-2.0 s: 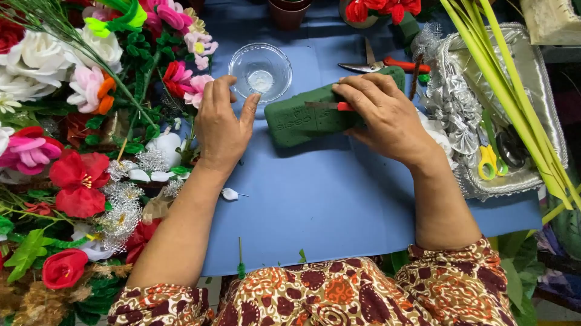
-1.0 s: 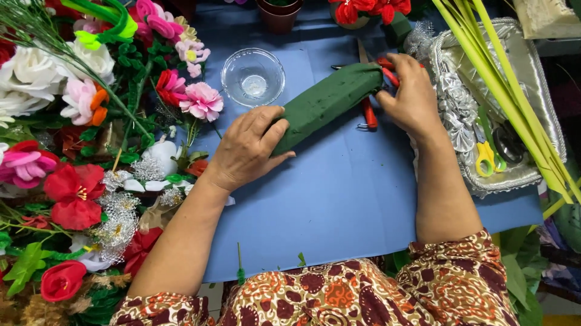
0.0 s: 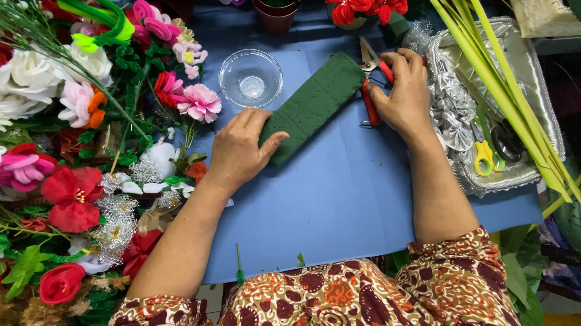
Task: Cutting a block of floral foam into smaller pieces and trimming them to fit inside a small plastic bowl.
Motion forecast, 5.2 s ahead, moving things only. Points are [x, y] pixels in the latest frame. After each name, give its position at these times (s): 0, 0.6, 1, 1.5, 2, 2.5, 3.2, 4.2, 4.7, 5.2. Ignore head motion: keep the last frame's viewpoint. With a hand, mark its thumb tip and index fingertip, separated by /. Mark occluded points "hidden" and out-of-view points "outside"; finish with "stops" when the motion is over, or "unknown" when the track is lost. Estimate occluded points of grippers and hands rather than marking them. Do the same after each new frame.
long green floral foam block: [311, 107] [306, 99] [304, 98] [304, 98] [302, 97] [307, 92] [303, 96] [310, 96] [316, 95] [328, 95]
red utility knife: [387, 72] [380, 82] [370, 88] [369, 94] [387, 73] [343, 121] [379, 89] [412, 89] [444, 76] [372, 106]
red-handled pruning shears: [370, 70] [370, 70] [375, 69] [368, 73] [352, 79] [352, 79] [353, 83] [400, 72] [445, 59] [436, 61]
silver mesh flower on a stem: [418, 40] [418, 40] [418, 40] [418, 40] [406, 31] [296, 102] [112, 93] stops
left hand: [285, 134]/[268, 118] [295, 156]/[273, 106] [294, 156]/[269, 107] [293, 154]/[267, 110] [292, 155]/[266, 110] [294, 151]/[269, 108] [292, 152]/[269, 108] [294, 148]/[270, 105] [300, 158]/[277, 99] [299, 155]/[281, 99]
right hand: [370, 86]/[382, 58] [362, 104]/[382, 83] [371, 97]/[378, 89] [367, 104]/[377, 96] [392, 88]/[395, 67] [335, 123]/[318, 116] [372, 102]/[378, 83] [428, 91]/[432, 92] [448, 84]/[462, 79] [365, 119]/[365, 103]

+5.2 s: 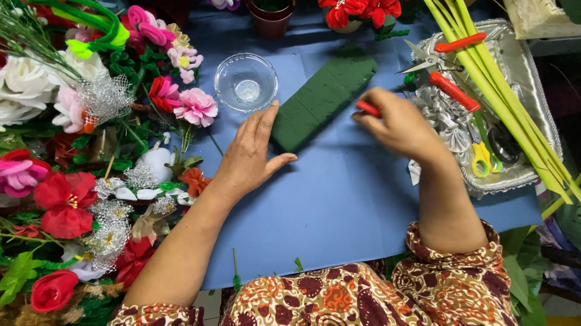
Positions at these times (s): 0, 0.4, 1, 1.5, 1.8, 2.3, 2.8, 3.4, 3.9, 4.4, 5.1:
red utility knife: [368, 109] [338, 113] [327, 118] [323, 119] [322, 118] [319, 119] [323, 118] [327, 118] [327, 124] stops
left hand: [296, 158]/[276, 102] [294, 158]/[278, 106] [294, 159]/[279, 107] [296, 161]/[281, 106] [295, 158]/[282, 108] [298, 161]/[291, 110] [299, 158]/[291, 111] [296, 146]/[305, 122] stops
right hand: [361, 121]/[361, 105] [338, 126]/[335, 121] [334, 132]/[330, 119] [332, 136]/[320, 109] [330, 135]/[320, 110] [330, 136]/[320, 114] [328, 134]/[322, 113] [336, 133]/[330, 112] [337, 137]/[333, 122] stops

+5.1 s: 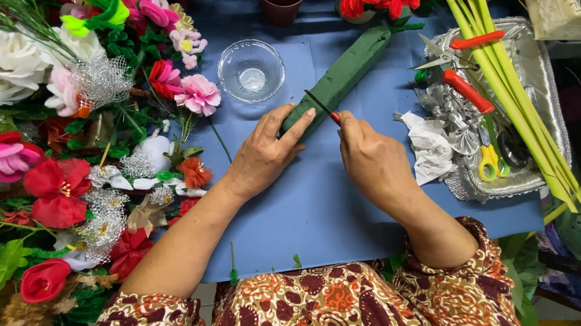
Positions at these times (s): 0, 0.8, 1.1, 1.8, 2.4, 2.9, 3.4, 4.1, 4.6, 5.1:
long green floral foam block: [336, 80] [337, 81] [338, 81] [338, 82] [338, 83] [340, 82] [341, 81] [341, 81] [343, 83] [345, 66]
red utility knife: [334, 117] [334, 122] [334, 122] [334, 125] [333, 126] [329, 130] [328, 129] [329, 131] [326, 134] [333, 128]
left hand: [302, 144]/[315, 112] [302, 145]/[316, 114] [302, 146]/[316, 113] [301, 148]/[312, 113] [302, 147]/[313, 114] [301, 148]/[315, 114] [302, 147]/[315, 114] [303, 146]/[314, 113] [303, 144]/[314, 111] [304, 134]/[292, 93]
right hand: [344, 131]/[343, 119] [344, 135]/[343, 123] [343, 135]/[343, 125] [342, 137]/[342, 129] [340, 139]/[340, 129] [340, 145]/[337, 133] [339, 146]/[337, 137] [340, 143]/[340, 145] [342, 147]/[335, 143] [341, 145]/[342, 141]

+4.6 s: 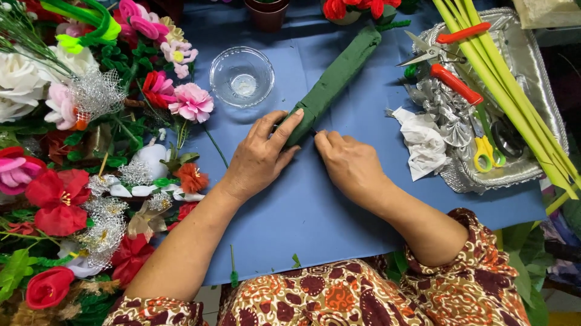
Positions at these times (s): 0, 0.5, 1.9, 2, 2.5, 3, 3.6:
long green floral foam block: [329, 83] [328, 67] [345, 63] stops
square green floral foam piece: hidden [289, 117] [282, 114] [282, 116] [258, 100] [246, 88] [257, 88]
small clear plastic bowl: [241, 77] [241, 77] [254, 84] [256, 85] [259, 96] stops
red utility knife: [315, 134] [320, 128] [386, 131] [391, 132] [388, 144] [394, 113] [383, 102]
left hand: [294, 145]/[301, 112] [294, 135]/[279, 95] [282, 131]/[262, 88] [283, 133]/[263, 89] [262, 124]/[226, 87] [254, 106]/[221, 74] [246, 106]/[233, 85]
right hand: [334, 146]/[327, 142] [333, 144]/[332, 140] [396, 144]/[399, 133] [399, 144]/[401, 132] [397, 155]/[382, 151] [395, 101]/[397, 83] [295, 119]/[293, 72]

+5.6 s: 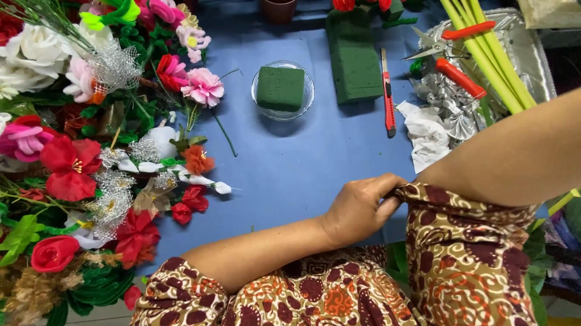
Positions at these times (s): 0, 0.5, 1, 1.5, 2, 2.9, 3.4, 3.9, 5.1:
square green floral foam piece: [281, 88] [281, 88] [281, 88] [281, 88] [275, 81] [288, 84] [289, 83] [280, 77] [241, 55]
left hand: [398, 200]/[406, 194] [418, 284]/[400, 282] unknown

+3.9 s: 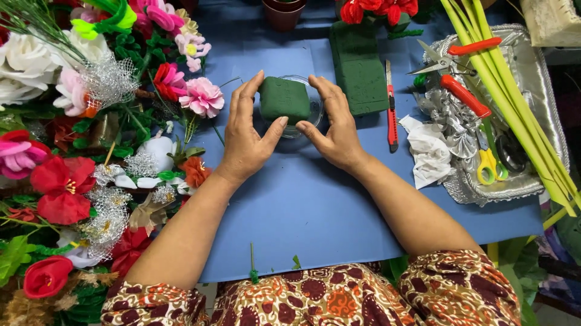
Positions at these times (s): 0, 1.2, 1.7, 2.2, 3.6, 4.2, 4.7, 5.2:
long green floral foam block: [360, 69] [360, 69] [360, 69] [360, 69] [360, 69] [359, 56] [390, 65] [390, 65]
square green floral foam piece: [285, 99] [243, 72] [244, 77] stops
small green floral foam offcut: hidden hidden [362, 78] [287, 107] [290, 106] [293, 106] stops
left hand: [286, 119]/[262, 75] [243, 92]/[216, 66] [248, 96]/[228, 70] [264, 104]/[262, 87] [298, 126]/[274, 89] [298, 138]/[286, 98] [299, 136]/[285, 93] [271, 104]/[254, 72]
right hand: [296, 124]/[311, 80] [393, 48]/[404, 44] [386, 81]/[378, 79] [303, 116]/[300, 107] [308, 107]/[304, 98] [336, 100]/[338, 77] [337, 95]/[336, 72] [301, 110]/[297, 93]

